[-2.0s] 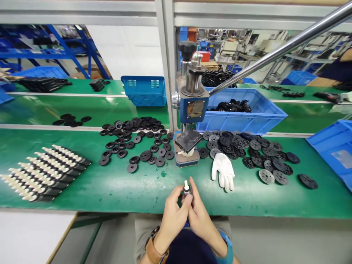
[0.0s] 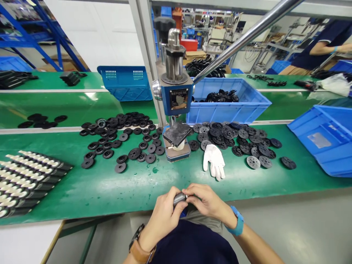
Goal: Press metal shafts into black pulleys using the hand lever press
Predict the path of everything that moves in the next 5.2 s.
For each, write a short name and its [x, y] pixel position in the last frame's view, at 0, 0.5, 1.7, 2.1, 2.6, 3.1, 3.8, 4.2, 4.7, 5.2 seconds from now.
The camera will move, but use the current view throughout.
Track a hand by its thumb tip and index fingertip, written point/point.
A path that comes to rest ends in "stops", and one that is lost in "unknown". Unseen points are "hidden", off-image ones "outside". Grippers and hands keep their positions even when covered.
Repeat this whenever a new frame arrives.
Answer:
grey shaft with white tip: [179, 197] [174, 187] [172, 199] [173, 201] [173, 203] [171, 204] [175, 207] [175, 210] [141, 198] [140, 190]
large black perforated disc: [194, 145] [194, 146] [185, 188] [187, 192] [187, 195] [186, 194] [182, 204] [179, 207] [146, 189] [140, 188]
left hand: [184, 199]/[182, 201] [176, 185]/[178, 182] [179, 193]/[180, 199] [176, 205]/[174, 200] [176, 208]/[172, 206] [176, 206]/[170, 208] [179, 212]/[174, 211] [175, 216]/[174, 210] [149, 192]/[146, 193] [141, 192]/[144, 189]
right hand: [187, 199]/[179, 196] [193, 150]/[191, 144] [192, 192]/[183, 177] [193, 206]/[183, 182] [193, 208]/[184, 183] [189, 203]/[183, 183] [187, 222]/[177, 189] [182, 225]/[170, 192] [152, 163]/[156, 167] [148, 166]/[148, 155]

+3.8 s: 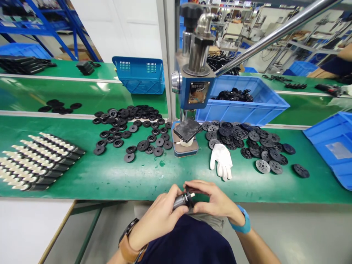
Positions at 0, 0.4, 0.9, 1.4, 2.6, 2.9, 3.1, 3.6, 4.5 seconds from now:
grey shaft with white tip: [181, 200] [180, 203] [148, 188] [148, 181] [176, 187] hidden hidden hidden hidden
large black perforated disc: [189, 199] [184, 202] [151, 180] [145, 179] [177, 187] [180, 196] [180, 202] stops
small black pulley: [158, 152] [158, 152] [158, 152] [159, 156] [197, 180] [186, 197] [183, 203] stops
left hand: [184, 206]/[180, 204] [179, 209]/[179, 203] [156, 183]/[153, 184] [150, 182]/[152, 180] [180, 189]/[178, 181] [183, 196]/[185, 194] [183, 200]/[183, 204] [182, 201]/[181, 207] [182, 200]/[182, 207]
right hand: [193, 216]/[184, 184] [188, 218]/[178, 186] [161, 156]/[164, 161] [156, 159]/[156, 147] [193, 187]/[196, 173] [184, 208]/[182, 186] [182, 217]/[178, 194] [182, 218]/[178, 196] [180, 220]/[179, 196]

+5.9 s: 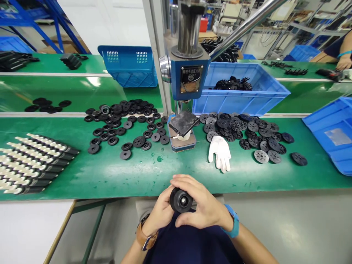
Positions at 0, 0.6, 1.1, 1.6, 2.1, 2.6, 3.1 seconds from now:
large black perforated disc: [180, 200] [183, 190] [182, 198] [182, 199] [163, 121] [179, 111] [180, 113]
small black pulley: [183, 200] [189, 189] [184, 196] [184, 197] [163, 118] [180, 108] [180, 110]
steel press lever with red knob: [245, 29] [245, 29] [245, 29] [245, 29] [245, 29] outside [266, 96]
left hand: [183, 198]/[184, 197] [180, 189]/[180, 182] [190, 195]/[187, 186] [189, 195]/[187, 189] [173, 122]/[170, 121] [186, 112]/[180, 117] [186, 115]/[183, 117]
right hand: [175, 235]/[172, 183] [181, 214]/[179, 177] [172, 205]/[172, 193] [173, 207]/[171, 197] [260, 119]/[270, 85] unknown

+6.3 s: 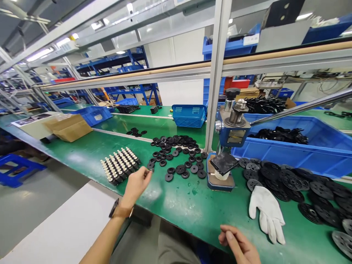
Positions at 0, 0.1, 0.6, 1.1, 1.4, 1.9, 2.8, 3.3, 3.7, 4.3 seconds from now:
grey shaft with white tip: [151, 169] [171, 191] [225, 219] [214, 211] [216, 227] [215, 228] [225, 234] [219, 232] stops
left hand: [152, 173]/[150, 177] [169, 188]/[165, 192] [227, 224]/[229, 214] [217, 217]/[216, 206] [219, 233]/[218, 215] [217, 234]/[217, 227] [227, 241]/[228, 234] [221, 238]/[222, 232] [222, 239]/[223, 235] [223, 238]/[223, 231]

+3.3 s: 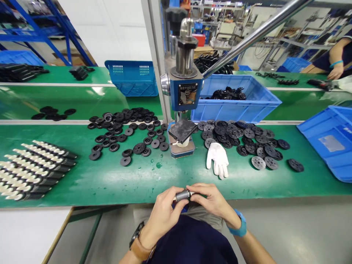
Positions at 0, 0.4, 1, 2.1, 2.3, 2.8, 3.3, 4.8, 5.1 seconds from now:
grey shaft with white tip: [183, 195] [183, 196] [183, 196] [183, 195] [182, 197] [179, 194] [184, 190] [179, 188] [188, 196]
large black perforated disc: [259, 163] [259, 163] [259, 163] [259, 163] [259, 163] [259, 163] [259, 163] [255, 163] [226, 177]
left hand: [185, 198]/[186, 194] [185, 199]/[187, 195] [186, 199]/[185, 194] [184, 199]/[185, 193] [183, 201]/[184, 194] [182, 196]/[183, 194] [182, 184]/[187, 196] [182, 188]/[185, 187] [195, 196]/[195, 197]
right hand: [190, 196]/[184, 188] [190, 197]/[184, 192] [190, 196]/[186, 189] [188, 198]/[185, 187] [190, 200]/[186, 192] [187, 198]/[181, 190] [186, 189]/[186, 191] [245, 160]/[256, 158] [240, 176]/[215, 170]

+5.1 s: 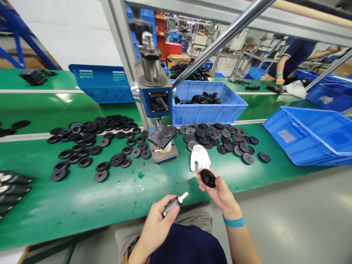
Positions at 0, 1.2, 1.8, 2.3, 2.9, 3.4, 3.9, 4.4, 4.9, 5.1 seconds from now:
grey shaft with white tip: [173, 205] [170, 212] [167, 216] [138, 214] [120, 209] hidden hidden hidden hidden hidden
large black perforated disc: [208, 178] [174, 210] [166, 217] [124, 218] [90, 224] [131, 213] [154, 207] [160, 209] stops
small black pulley: [126, 163] [126, 163] [126, 163] [126, 163] [130, 166] [150, 205] [159, 208] [162, 211] [166, 210] [166, 210]
left hand: [179, 204]/[181, 204] [169, 218]/[171, 214] [167, 220]/[168, 218] [139, 216]/[142, 212] [122, 212]/[125, 199] [151, 208]/[152, 196] [162, 208]/[162, 203] [169, 211]/[166, 208] stops
right hand: [219, 175]/[199, 172] [181, 228]/[171, 194] [175, 230]/[165, 196] [142, 224]/[133, 196] [125, 170]/[134, 164] [150, 213]/[146, 198] [157, 220]/[152, 202] [157, 225]/[157, 201] [162, 224]/[159, 201] [162, 226]/[159, 202]

